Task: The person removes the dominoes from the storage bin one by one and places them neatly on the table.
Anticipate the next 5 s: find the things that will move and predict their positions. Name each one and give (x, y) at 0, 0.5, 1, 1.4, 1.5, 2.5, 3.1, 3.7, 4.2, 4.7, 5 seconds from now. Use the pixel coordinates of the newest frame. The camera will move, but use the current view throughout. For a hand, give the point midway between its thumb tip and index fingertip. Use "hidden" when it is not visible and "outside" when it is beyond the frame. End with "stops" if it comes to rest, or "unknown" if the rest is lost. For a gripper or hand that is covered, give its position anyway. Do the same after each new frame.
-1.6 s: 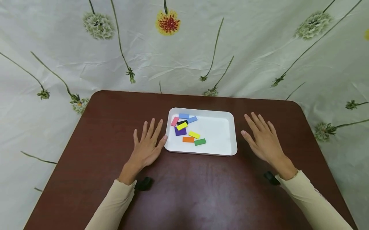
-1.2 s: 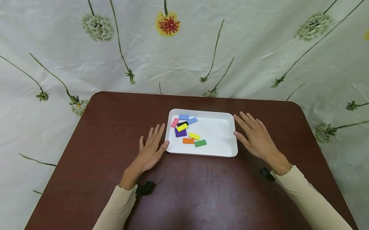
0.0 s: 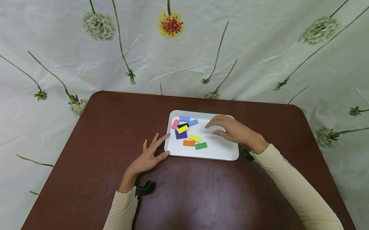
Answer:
yellow domino: (195, 139) (195, 139) (195, 139) (194, 139) (195, 139) (203, 132) (213, 126) (228, 123) (239, 122) (247, 122) (250, 124)
right hand: (202, 131) (192, 134) (187, 138) (187, 140) (187, 139) (195, 133) (206, 127) (219, 124) (231, 123) (239, 123) (241, 124)

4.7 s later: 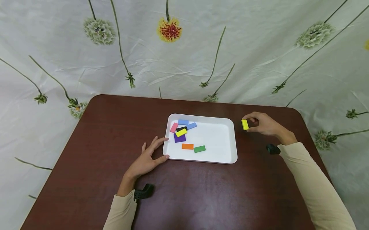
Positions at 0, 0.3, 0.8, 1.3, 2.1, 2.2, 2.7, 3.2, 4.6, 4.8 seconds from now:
right hand: (237, 126) (240, 127) (240, 129) (240, 131) (240, 129) (240, 129) (239, 126) (229, 125) (197, 144) (194, 146)

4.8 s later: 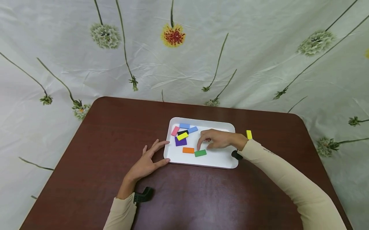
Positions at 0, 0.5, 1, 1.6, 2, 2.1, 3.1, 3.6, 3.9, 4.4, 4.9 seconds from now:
green domino: (201, 153) (201, 153) (199, 154) (200, 154) (201, 153) (201, 153) (212, 139) (222, 134) (228, 132) (240, 130) (250, 130)
right hand: (195, 149) (192, 153) (192, 153) (193, 154) (194, 152) (194, 152) (204, 139) (215, 134) (220, 132) (233, 130) (243, 130)

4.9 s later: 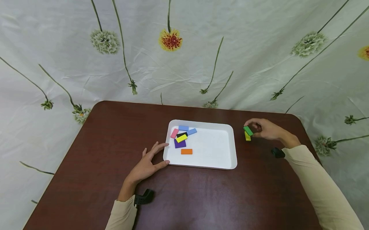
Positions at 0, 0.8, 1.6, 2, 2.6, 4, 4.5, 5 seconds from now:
green domino: (248, 130) (255, 135) stops
right hand: (241, 131) (247, 135) (248, 137) (248, 137) (248, 137) (235, 128) (220, 127) (201, 133)

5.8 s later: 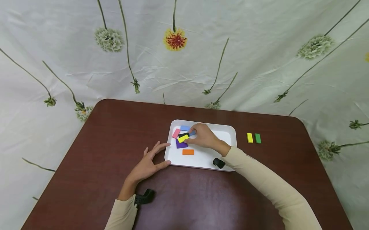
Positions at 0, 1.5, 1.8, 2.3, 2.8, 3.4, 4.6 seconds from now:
yellow domino: (183, 138) (183, 139) (183, 137) (194, 125) (210, 117) (244, 119) (268, 137)
right hand: (180, 138) (177, 139) (177, 138) (188, 127) (205, 119) (238, 120) (260, 141)

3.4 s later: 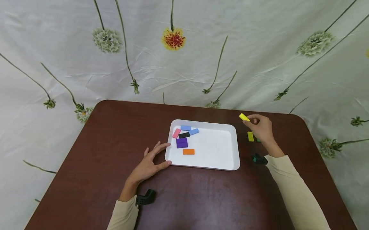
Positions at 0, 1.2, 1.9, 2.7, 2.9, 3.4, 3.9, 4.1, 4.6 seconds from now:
yellow domino: (244, 118) (269, 136) (267, 139) stops
right hand: (238, 119) (261, 140) (263, 136) (227, 133) (214, 137) (187, 149) (182, 153) stops

